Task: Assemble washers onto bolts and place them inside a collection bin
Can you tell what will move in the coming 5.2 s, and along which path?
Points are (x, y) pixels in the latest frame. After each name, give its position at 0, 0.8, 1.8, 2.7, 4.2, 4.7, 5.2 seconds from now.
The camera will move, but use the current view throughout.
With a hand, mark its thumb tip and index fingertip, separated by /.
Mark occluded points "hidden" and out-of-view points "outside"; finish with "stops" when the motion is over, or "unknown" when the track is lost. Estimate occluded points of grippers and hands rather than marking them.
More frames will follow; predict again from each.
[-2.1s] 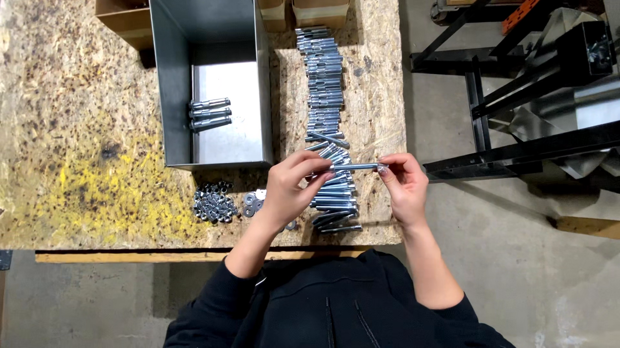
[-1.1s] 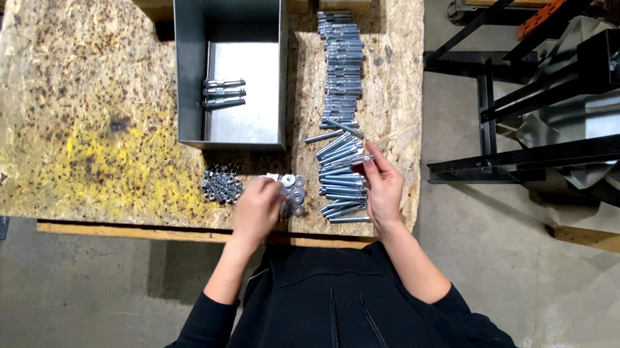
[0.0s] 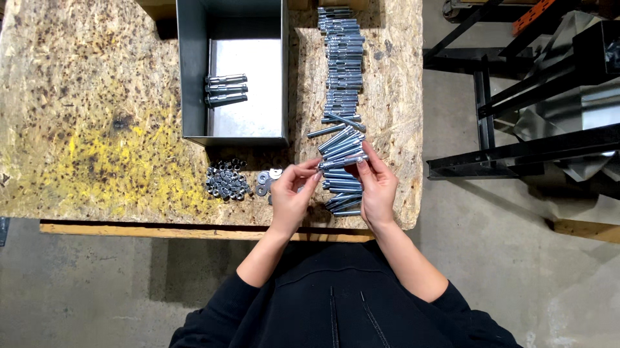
left hand: (321, 175)/(317, 175) (250, 199)/(244, 186) (312, 175)/(313, 167) (315, 173)/(316, 163) (318, 175)/(316, 164) (318, 174)/(318, 163) (321, 176)/(312, 160)

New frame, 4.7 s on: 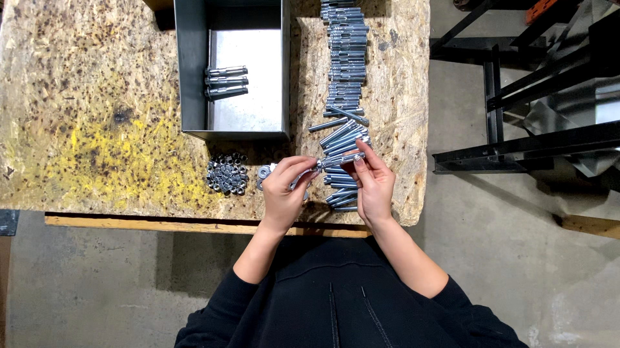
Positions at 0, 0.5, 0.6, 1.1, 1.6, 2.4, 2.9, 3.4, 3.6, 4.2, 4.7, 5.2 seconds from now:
long steel bolt: (341, 160) (339, 160) (339, 160) (339, 160) (338, 162) (283, 161) (219, 142) (218, 55) (229, 52) (227, 62) stops
steel anchor sleeve: (339, 160) (338, 161) (338, 161) (338, 161) (336, 162) (281, 161) (217, 141) (218, 55) (229, 52) (227, 62) stops
flat steel washer: (322, 164) (321, 165) (322, 165) (321, 165) (319, 166) (263, 162) (196, 139) (210, 55) (221, 53) hidden hidden hidden
steel hex nut: (317, 165) (315, 166) (316, 166) (315, 166) (314, 166) (255, 162) (192, 138) (206, 56) (217, 53) hidden hidden hidden
left hand: (318, 170)/(318, 158) (321, 172)/(313, 155) (309, 167)/(310, 163) (314, 167)/(315, 166) (314, 169)/(308, 154) (254, 163)/(258, 168) (187, 141)/(195, 141) (146, 100)/(160, 97) (147, 113)/(165, 115) (140, 114)/(156, 120) (160, 134)/(176, 140) (259, 161)/(266, 159)
right hand: (357, 160)/(360, 142) (356, 160)/(359, 143) (355, 159)/(358, 142) (356, 160)/(358, 143) (355, 162)/(359, 144) (305, 162)/(308, 147) (238, 149)/(240, 136) (233, 58)/(235, 57) (241, 53)/(242, 50) (237, 58)/(233, 54) (244, 75)/(234, 65) (369, 156)/(371, 146)

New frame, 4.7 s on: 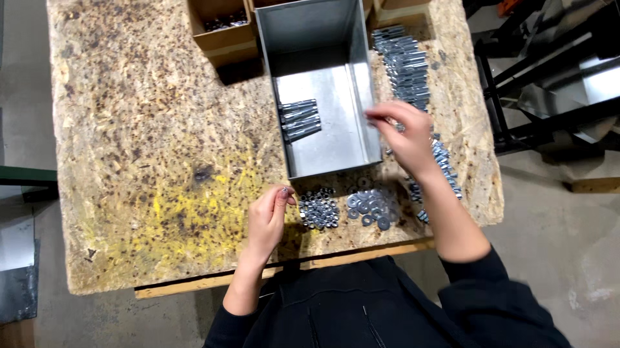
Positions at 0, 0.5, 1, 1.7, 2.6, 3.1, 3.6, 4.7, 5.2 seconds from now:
long steel bolt: (420, 134) (420, 134) (418, 137) (466, 142) (491, 128) (447, 173) (439, 190) (417, 196) (390, 203)
steel anchor sleeve: hidden hidden hidden hidden (468, 126) (444, 174) (435, 190) (414, 197) (388, 203)
flat steel washer: hidden hidden hidden hidden hidden hidden hidden (375, 197) (380, 209)
left hand: (285, 190)/(295, 192) (388, 198)/(391, 194) (429, 152)/(429, 144) (410, 112)/(404, 104) (459, 132)/(456, 126) (441, 175)/(437, 171) (384, 202)/(373, 189) (376, 197)/(372, 196) (382, 215)/(378, 212)
right hand: (368, 121)/(364, 115) (464, 171)/(466, 161) (433, 143)/(433, 137) (483, 144)/(481, 138) (512, 131)/(506, 125) (457, 176)/(448, 162) (457, 186)/(447, 181) (436, 193)/(427, 187) (410, 199)/(400, 193)

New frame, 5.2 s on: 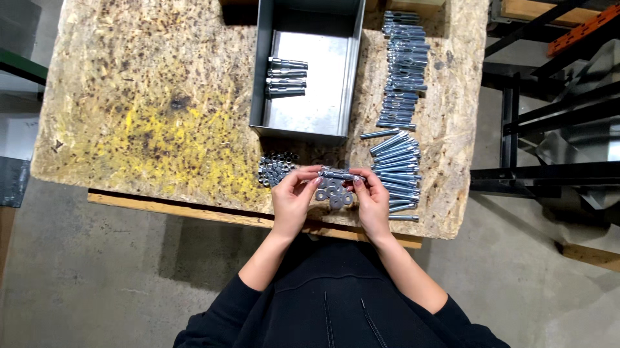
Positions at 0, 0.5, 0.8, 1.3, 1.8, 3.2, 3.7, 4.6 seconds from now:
long steel bolt: (338, 175) (315, 170) (318, 167) (323, 167) (311, 171) (288, 163) (274, 157) (278, 143)
steel anchor sleeve: (337, 175) (314, 169) (317, 166) (322, 167) (310, 171) (286, 162) (272, 158) (276, 143)
flat steel washer: (321, 173) (297, 166) (303, 162) (309, 162) (294, 168) (272, 163) (257, 158) (263, 142)
steel hex nut: hidden hidden hidden hidden (286, 166) (263, 162) (246, 156) (249, 134)
left hand: (321, 179)/(319, 176) (298, 181)/(300, 171) (269, 161)/(268, 149) (270, 158)/(265, 157) (289, 167)/(289, 167) (268, 168)/(266, 159) (252, 161)/(251, 153) (249, 141)/(252, 134)
right hand: (358, 177)/(352, 169) (331, 172)/(326, 164) (333, 169)/(329, 161) (338, 172)/(335, 164) (336, 173)/(329, 167) (310, 162)/(301, 162) (297, 156)/(289, 154) (297, 144)/(289, 141)

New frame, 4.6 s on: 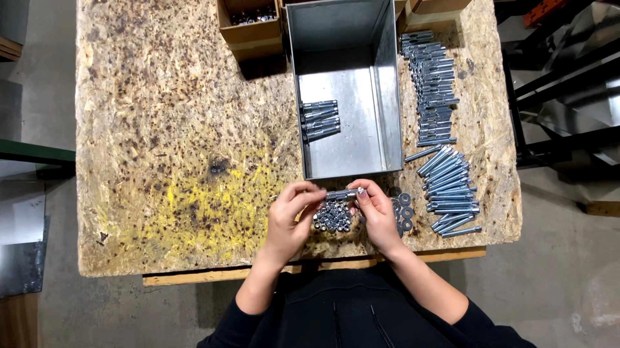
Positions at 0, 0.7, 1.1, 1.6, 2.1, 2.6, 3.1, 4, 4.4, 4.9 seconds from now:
long steel bolt: (343, 193) (342, 195) (340, 194) (321, 149) (318, 91) (314, 96) (321, 99) stops
steel anchor sleeve: (341, 194) (340, 195) (338, 194) (320, 149) (318, 91) (314, 96) (321, 99) stops
flat steel washer: (325, 195) (324, 197) (320, 196) (307, 150) hidden hidden hidden hidden hidden hidden
steel hex nut: (322, 195) (318, 198) (315, 196) (303, 151) hidden hidden hidden hidden hidden hidden
left hand: (322, 203)/(325, 195) (320, 201)/(325, 191) (315, 198)/(319, 200) (302, 150)/(302, 152) (269, 157)/(272, 156) (259, 166)/(265, 170) (265, 193)/(270, 195) (427, 242)/(428, 236) (446, 243)/(446, 242) (469, 284)/(470, 283)
right hand: (362, 191)/(352, 188) (363, 192)/(352, 190) (361, 192)/(351, 190) (336, 153)/(329, 150) (329, 91)/(332, 91) (326, 95)/(323, 91) (342, 95)/(336, 89) (534, 253)/(537, 252) (538, 261)/(535, 258) (559, 332)/(557, 329)

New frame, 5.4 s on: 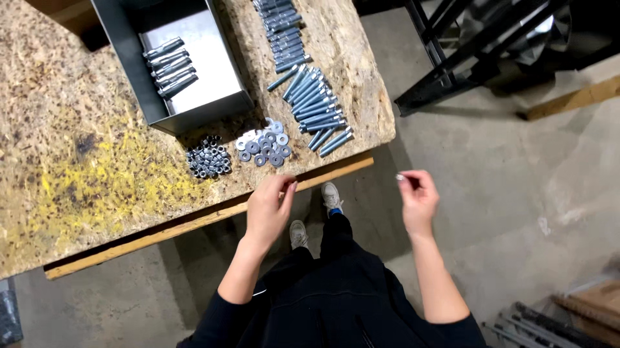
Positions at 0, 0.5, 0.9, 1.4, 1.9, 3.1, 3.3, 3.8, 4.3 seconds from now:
long steel bolt: (294, 63) (294, 63) (294, 63) (301, 68) (311, 52) (258, 61) (254, 85) (292, 96) (286, 96)
steel anchor sleeve: hidden hidden hidden hidden hidden (252, 65) (250, 86) (291, 98) (286, 98)
left hand: (295, 185)/(296, 181) (304, 138)/(303, 136) (287, 121)/(286, 120) (286, 45)/(285, 34) (282, 35)/(282, 29) (250, 75)/(246, 66) (249, 97)/(246, 89) (274, 141)/(267, 129) (272, 129)/(269, 127)
right hand: (400, 177)/(403, 174) (357, 109)/(358, 106) (318, 65)/(316, 55) (306, 68)/(308, 60) (325, 47)/(323, 42) (275, 56)/(262, 48) (258, 88)/(249, 73) (306, 93)/(301, 90) (303, 91)/(298, 88)

